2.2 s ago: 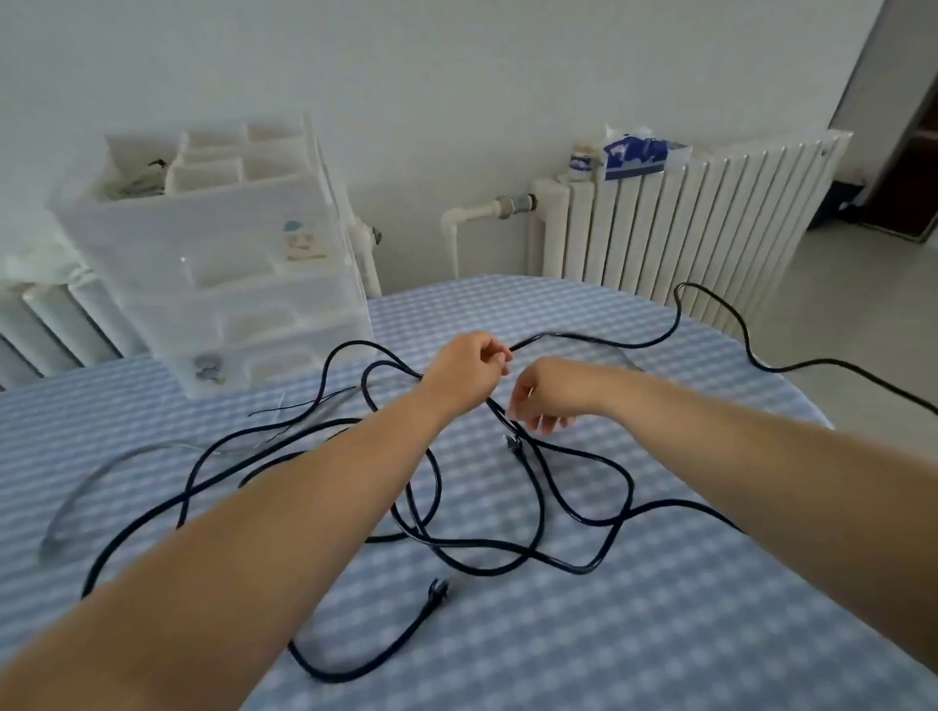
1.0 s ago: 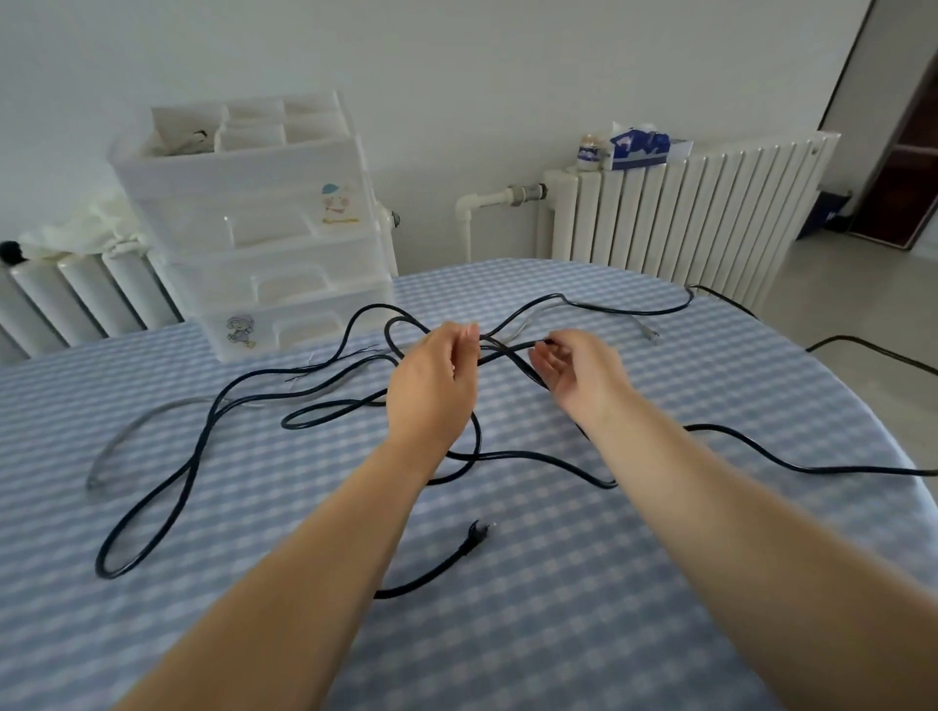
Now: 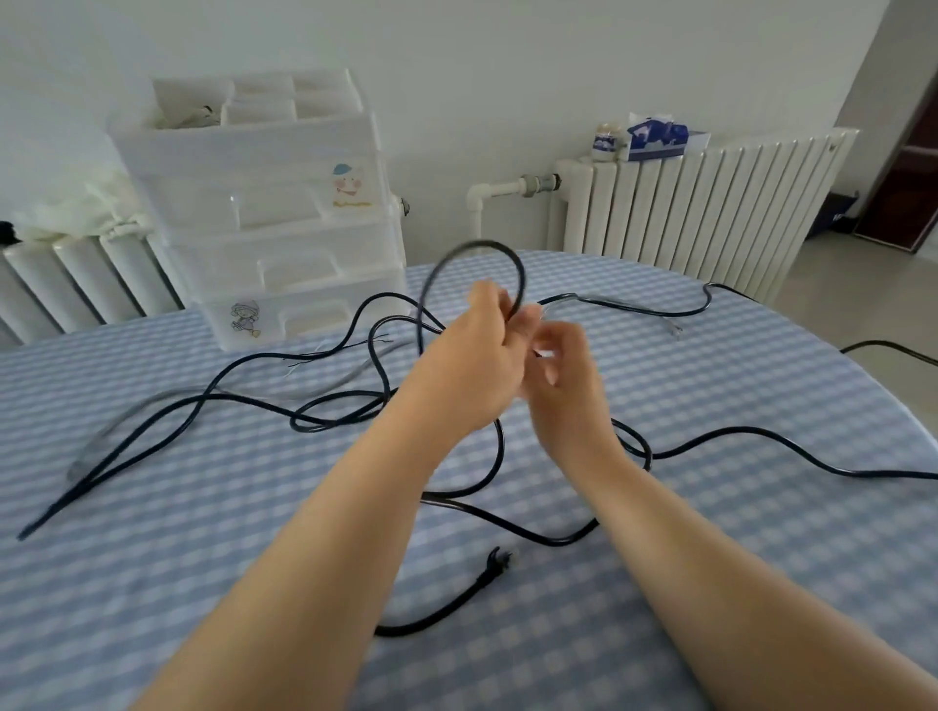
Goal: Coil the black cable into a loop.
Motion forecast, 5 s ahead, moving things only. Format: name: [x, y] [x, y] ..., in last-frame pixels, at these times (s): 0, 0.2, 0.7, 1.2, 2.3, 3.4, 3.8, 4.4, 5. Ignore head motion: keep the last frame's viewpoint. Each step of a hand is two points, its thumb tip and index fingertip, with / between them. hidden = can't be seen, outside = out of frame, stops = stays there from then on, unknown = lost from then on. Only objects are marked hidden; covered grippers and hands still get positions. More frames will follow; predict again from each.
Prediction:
long black cable: [506, 252] [567, 278] [555, 254] [455, 389] [495, 374] [485, 320] [435, 408] [447, 399] [503, 454]
left hand: [522, 304]/[514, 319] [569, 340]/[564, 368] [497, 216]/[551, 236] [455, 261]/[472, 283] [524, 325]/[522, 356] [384, 248]/[433, 227] [435, 251]/[460, 230] [478, 312]/[492, 363] [501, 328]/[491, 367]
right hand: [516, 349]/[519, 336] [527, 332]/[564, 279] [554, 307]/[540, 315] [463, 389]/[454, 393] [547, 295]/[547, 371] [483, 375]/[456, 384] [446, 423]/[441, 409] [458, 380]/[476, 381] [497, 343]/[512, 317]

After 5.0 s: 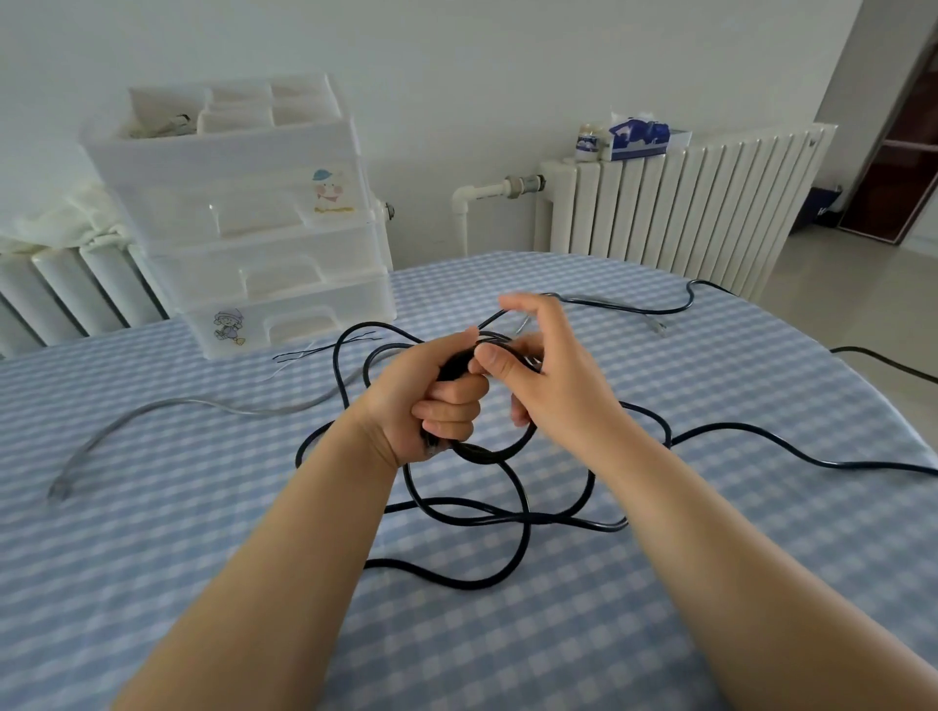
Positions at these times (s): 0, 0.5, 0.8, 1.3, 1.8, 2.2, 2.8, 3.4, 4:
long black cable: [484, 456] [493, 460] [517, 456] [475, 339] [383, 297] [442, 337] [536, 388] [541, 405] [496, 350]
left hand: [480, 329]/[470, 369] [496, 315]/[472, 374] [500, 318]/[495, 366] [385, 282]/[402, 315] [278, 236]/[318, 271] [327, 238]/[357, 246] [479, 292]/[499, 367] [501, 309]/[473, 355] [425, 285]/[445, 314]
right hand: [475, 345]/[490, 319] [493, 334]/[508, 365] [526, 299]/[538, 347] [465, 360]/[461, 337] [470, 420]/[475, 342] [497, 429]/[461, 371] [533, 298]/[541, 340] [533, 297]/[534, 328] [505, 347]/[482, 320]

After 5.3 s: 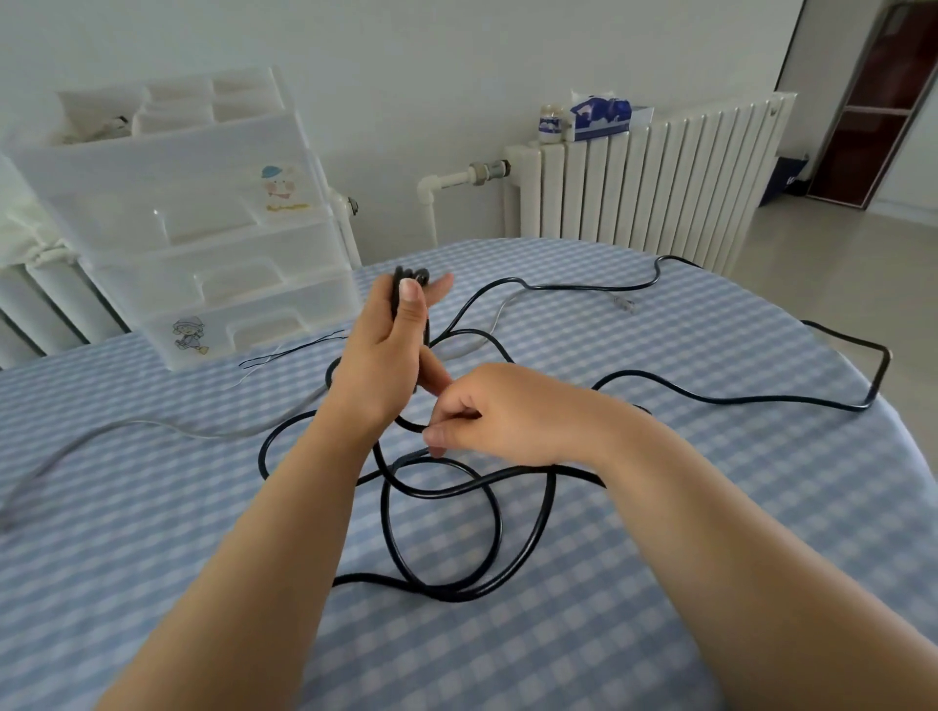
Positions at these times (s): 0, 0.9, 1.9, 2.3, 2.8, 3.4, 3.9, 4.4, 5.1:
long black cable: [422, 330] [484, 415] [466, 361] [491, 364] [452, 320] [413, 312] [356, 328] [402, 359] [444, 386]
left hand: [408, 270]/[430, 301] [441, 298]/[460, 406] [430, 292]/[429, 346] [404, 268]/[414, 336] [360, 266]/[363, 301] [301, 267]/[342, 306] [217, 272]/[287, 307] [304, 237]/[353, 268] [442, 280]/[447, 339]
right hand: [419, 431]/[429, 455] [439, 378]/[471, 342] [500, 289]/[494, 294] [528, 285]/[505, 252] [476, 330]/[446, 306] [409, 419]/[387, 374] [416, 378]/[428, 351] [450, 387]/[442, 358] [449, 349]/[481, 393]

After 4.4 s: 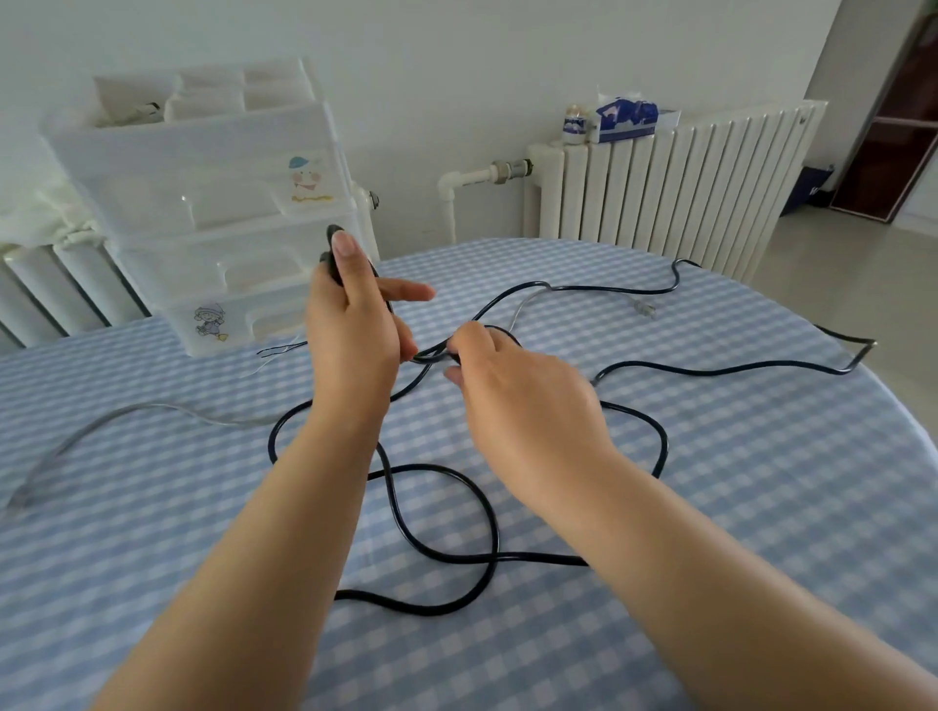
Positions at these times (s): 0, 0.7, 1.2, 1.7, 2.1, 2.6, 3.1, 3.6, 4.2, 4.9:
long black cable: [425, 355] [466, 384] [461, 367] [532, 385] [513, 417] [512, 435] [519, 361] [498, 348] [440, 317] [391, 330]
left hand: [335, 229]/[380, 262] [469, 278]/[469, 337] [419, 269]/[443, 352] [439, 273]/[471, 352] [442, 267]/[439, 351] [478, 280]/[461, 365] [421, 261]/[440, 342] [422, 273]/[411, 332] [364, 286]/[360, 304] [315, 292]/[343, 314]
right hand: [471, 386]/[465, 356] [474, 347]/[503, 393] [482, 328]/[486, 324] [510, 290]/[531, 325] [494, 293]/[487, 361] [500, 285]/[555, 347] [517, 290]/[515, 327] [565, 288]/[564, 341] [499, 355]/[512, 382] [499, 392]/[460, 385]

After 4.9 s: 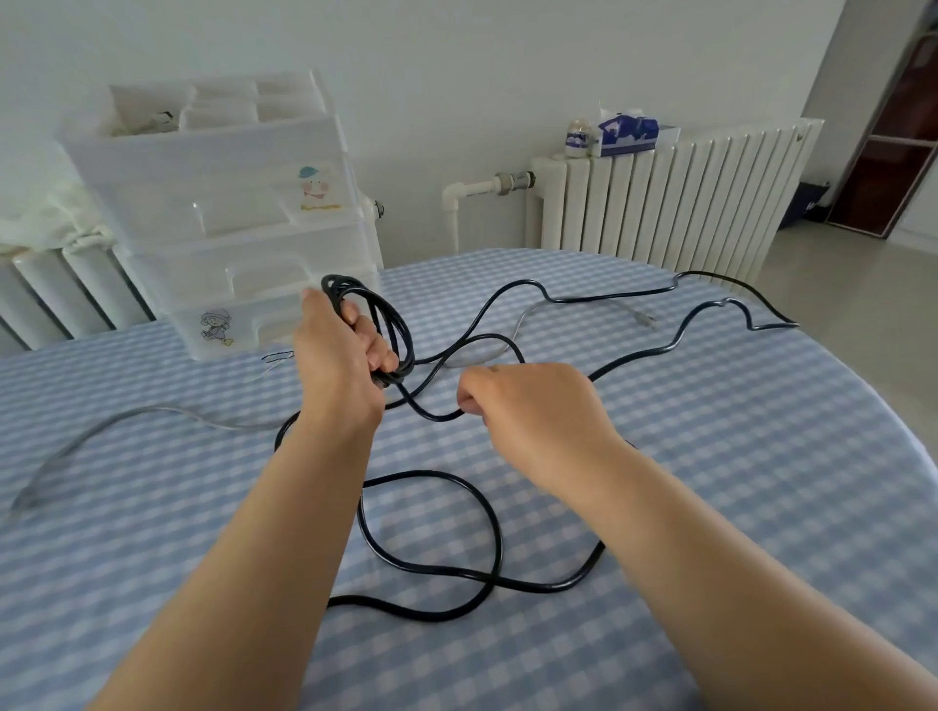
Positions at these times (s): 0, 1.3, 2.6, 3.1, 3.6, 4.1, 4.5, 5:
long black cable: [399, 337] [548, 436] [542, 437] [535, 449] [555, 387] [497, 329] [384, 322] [405, 348]
left hand: [325, 299]/[352, 321] [479, 303]/[486, 391] [506, 358]/[536, 349] [493, 290]/[517, 368] [486, 308]/[494, 351] [419, 295]/[438, 285] [310, 308]/[317, 297] [351, 286]/[362, 323]
right hand: [504, 400]/[465, 392] [508, 337]/[514, 389] [536, 291]/[544, 345] [530, 269]/[532, 365] [563, 270]/[523, 345] [552, 302]/[545, 351] [544, 368]/[541, 373] [453, 417]/[476, 425]

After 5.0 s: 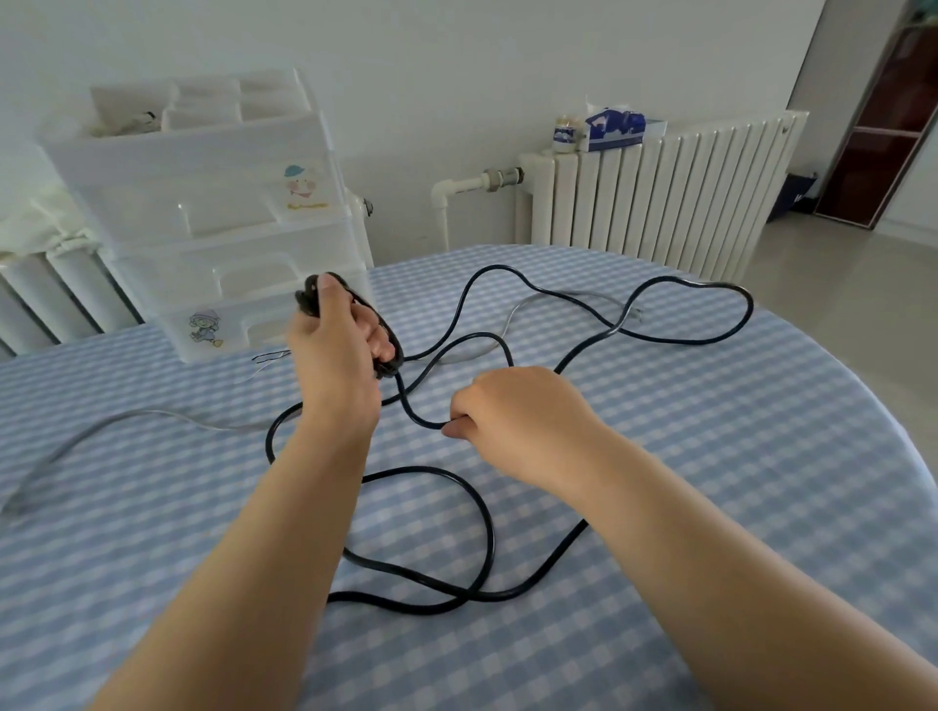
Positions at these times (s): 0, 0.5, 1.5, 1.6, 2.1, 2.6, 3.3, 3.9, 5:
long black cable: [393, 344] [449, 333] [520, 407] [519, 385] [484, 336] [416, 333] [394, 305] [465, 398] [500, 361]
left hand: [337, 284]/[349, 320] [476, 324]/[466, 378] [491, 343]/[503, 381] [464, 319]/[491, 357] [415, 294]/[426, 299] [353, 294]/[360, 307] [415, 276]/[430, 341] [467, 323]/[486, 404] [403, 275]/[427, 338]
right hand: [442, 412]/[466, 420] [425, 403]/[461, 397] [507, 318]/[504, 351] [527, 312]/[527, 357] [530, 308]/[530, 319] [507, 368]/[479, 361] [479, 413]/[452, 396] [423, 421]/[471, 362] [526, 303]/[540, 329]

